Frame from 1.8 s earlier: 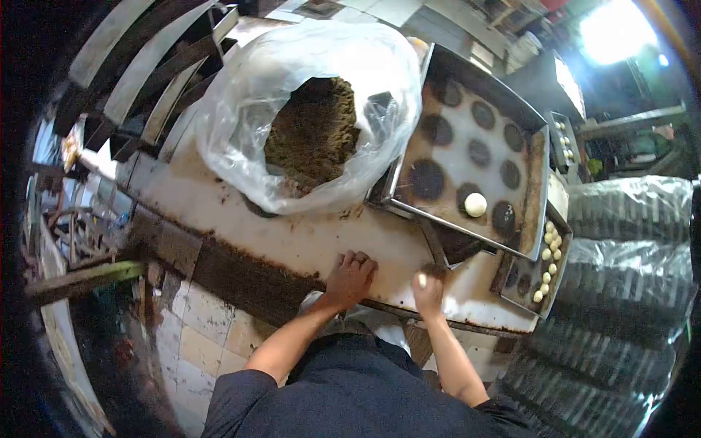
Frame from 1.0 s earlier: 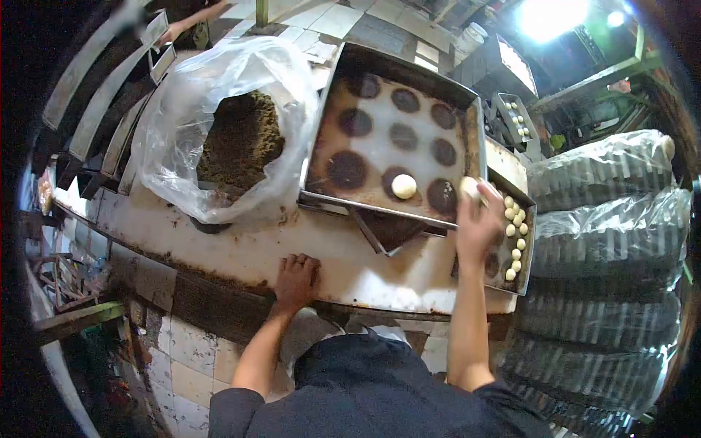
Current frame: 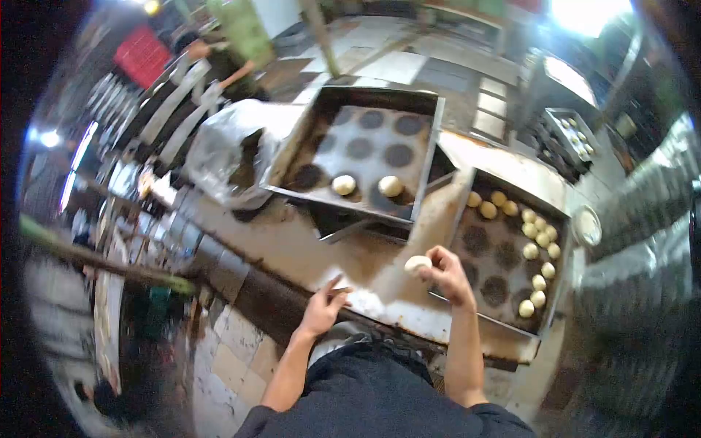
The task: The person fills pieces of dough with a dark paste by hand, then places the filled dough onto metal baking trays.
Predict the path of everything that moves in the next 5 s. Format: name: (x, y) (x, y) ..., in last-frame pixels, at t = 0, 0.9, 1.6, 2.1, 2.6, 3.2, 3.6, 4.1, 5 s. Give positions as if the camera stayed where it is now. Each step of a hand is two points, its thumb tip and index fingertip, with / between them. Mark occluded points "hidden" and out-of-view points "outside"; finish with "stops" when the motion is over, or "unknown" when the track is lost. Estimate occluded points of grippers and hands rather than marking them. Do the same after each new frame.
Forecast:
pale dough ball: (417, 265) (239, 252) (280, 227) (345, 282) (446, 330) (379, 311) (354, 308) (398, 272) (339, 264)
lump of dark paste: hidden hidden (221, 197) (309, 296) hidden hidden hidden hidden hidden
left hand: (341, 293)/(343, 280) (207, 244)/(216, 241) (236, 216)/(245, 213) (298, 285)/(319, 282) (424, 386)/(435, 362) (364, 369)/(378, 356) (333, 327)/(334, 315) (301, 254)/(302, 246) (297, 250)/(298, 244)
right hand: (418, 267)/(423, 260) (241, 165)/(242, 162) (221, 194)/(224, 192) (318, 305)/(314, 297) (431, 393)/(444, 375) (378, 381)/(377, 373) (338, 320)/(337, 312) (363, 274)/(367, 267) (302, 234)/(311, 234)

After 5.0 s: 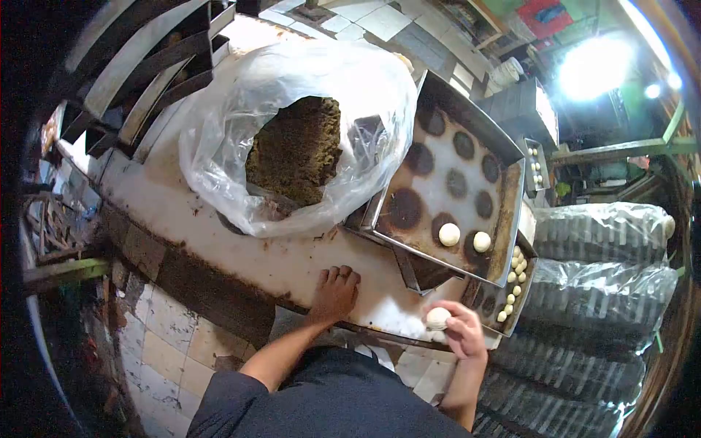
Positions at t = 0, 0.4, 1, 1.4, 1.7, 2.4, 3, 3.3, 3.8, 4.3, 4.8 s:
pale dough ball: (438, 319) (406, 202) (411, 208) stops
pale dough ball: (499, 246) (499, 246) (499, 246) (487, 301) (391, 342) (230, 277) (259, 271) (327, 323) (487, 399) (511, 398) (424, 369)
lump of dark paste: hidden hidden hidden hidden hidden hidden (267, 209) (327, 336) hidden hidden hidden
left hand: (355, 287)/(354, 278) (335, 289)/(337, 278) (404, 339)/(402, 330) (451, 347)/(449, 339) (396, 342)/(394, 330) (219, 278)/(232, 274) (245, 281)/(260, 266) (325, 331)/(337, 318) (494, 408)/(493, 396) (522, 413)/(522, 405) (450, 393)/(453, 381)
right hand: (447, 314)/(437, 302) (441, 267)/(442, 252) (503, 256)/(502, 255) (485, 305)/(487, 303) (426, 380)/(425, 376) (282, 143)/(280, 134) (279, 214)/(275, 199) (351, 351)/(344, 344) (494, 420)/(503, 413) (515, 412)/(519, 408) (434, 371)/(430, 364)

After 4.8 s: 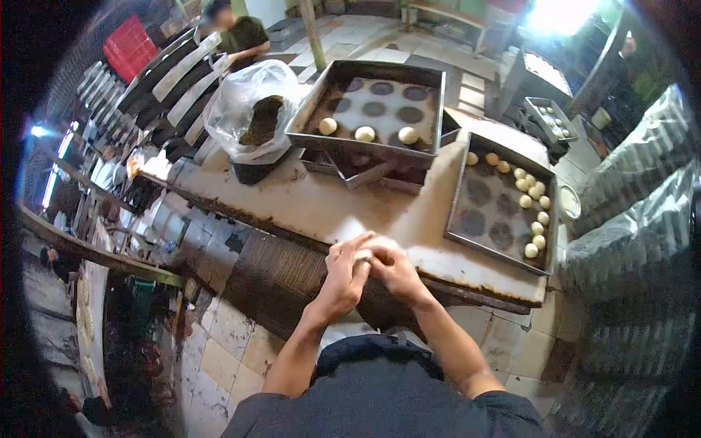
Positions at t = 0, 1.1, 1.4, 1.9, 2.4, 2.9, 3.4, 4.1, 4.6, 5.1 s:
pale dough ball: (363, 257) (395, 245) (386, 188) (404, 112) stops
pale dough ball: (472, 159) (472, 159) (472, 159) (472, 159) (472, 159) (365, 214) (270, 201) (258, 204) (280, 187) (377, 261)
lump of dark paste: hidden hidden hidden hidden hidden hidden hidden (264, 130) (234, 174) (342, 264)
left hand: (369, 263)/(369, 243) (312, 201)/(315, 194) (310, 200)/(313, 194) (300, 212)/(302, 209) (343, 241)/(345, 241) (360, 204)/(366, 204) (247, 183)/(257, 183) (225, 188)/(232, 187) (231, 174)/(245, 169) (338, 268)/(348, 248)
right hand: (369, 254)/(366, 248) (384, 230)/(393, 221) (370, 160)/(373, 159) (402, 104)/(401, 98) (466, 159)/(475, 157) (383, 216)/(382, 202) (245, 164)/(247, 164) (262, 133)/(265, 130) (235, 172)/(232, 167) (348, 278)/(347, 246)

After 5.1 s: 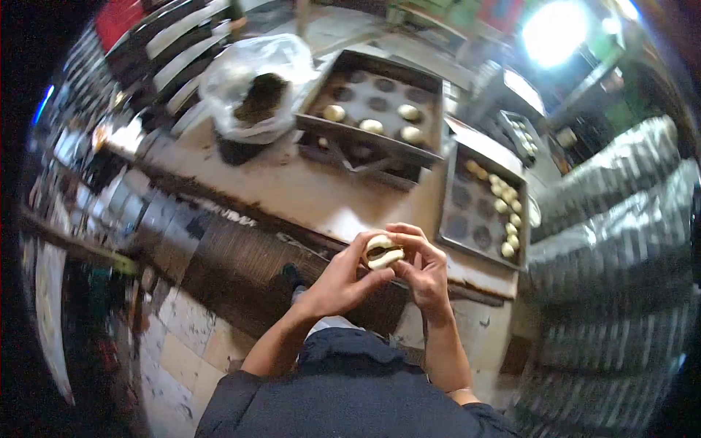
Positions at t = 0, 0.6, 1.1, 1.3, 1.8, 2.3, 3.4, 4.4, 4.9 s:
pale dough ball: (382, 252) (463, 275) (367, 255) (372, 216) (371, 238) (393, 235) (380, 105) stops
pale dough ball: (482, 173) (482, 173) (482, 173) (482, 173) hidden hidden (481, 174) (314, 170) (189, 166)
left hand: (382, 256)/(385, 236) (500, 307)/(502, 294) (378, 265)/(377, 243) (338, 243)/(333, 213) (307, 193)/(310, 187) (312, 191)/(314, 184) (286, 274)/(288, 272) (312, 174)/(317, 175) (185, 161)/(194, 164)
right hand: (385, 266)/(387, 234) (496, 305)/(500, 297) (371, 260)/(365, 254) (360, 216)/(368, 210) (355, 220)/(362, 213) (377, 217)/(383, 215) (483, 174)/(489, 176) (322, 169)/(318, 162) (239, 111)/(240, 103)

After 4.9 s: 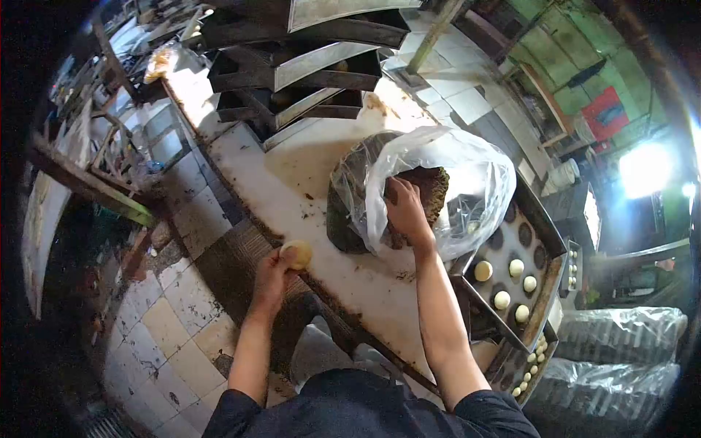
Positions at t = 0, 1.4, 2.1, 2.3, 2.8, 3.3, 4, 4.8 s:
pale dough ball: (296, 255) outside outside (456, 431) (433, 361) (454, 368) (522, 294) (496, 236)
left hand: (293, 252)/(302, 251) outside outside outside (424, 351)/(430, 338) (413, 338)/(421, 331) (413, 342)/(420, 334) (421, 342)/(426, 328)
right hand: (386, 200)/(391, 187) outside outside outside (437, 362)/(444, 359) (446, 365)/(462, 361) (529, 294)/(534, 282) (531, 374)/(531, 372)

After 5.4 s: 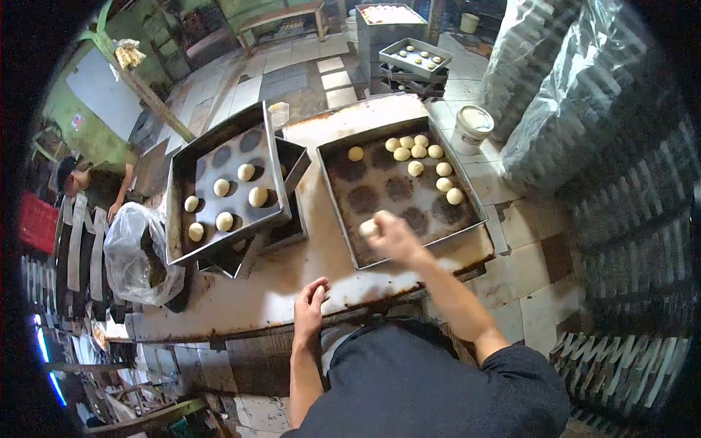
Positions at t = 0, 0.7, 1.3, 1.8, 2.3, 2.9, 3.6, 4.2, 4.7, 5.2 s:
pale dough ball: (369, 229) (191, 346) (165, 338) (157, 325) (254, 405) outside (281, 294) (301, 291) (308, 283) (234, 145)
lump of dark paste: hidden hidden hidden (155, 328) (251, 407) hidden hidden hidden hidden hidden
left hand: (320, 287)/(323, 281) (190, 346)/(194, 339) (160, 338)/(163, 331) (153, 330)/(158, 319) (247, 415)/(249, 396) outside (248, 347)/(241, 330) (237, 299)/(234, 291) stops
right hand: (369, 236)/(374, 229) (181, 333)/(177, 331) (158, 267)/(159, 264) (154, 326)/(150, 324) (261, 414)/(243, 395) (360, 434)/(357, 432) (275, 302)/(283, 292) (295, 287)/(296, 276) (300, 287)/(306, 277) (230, 147)/(235, 132)

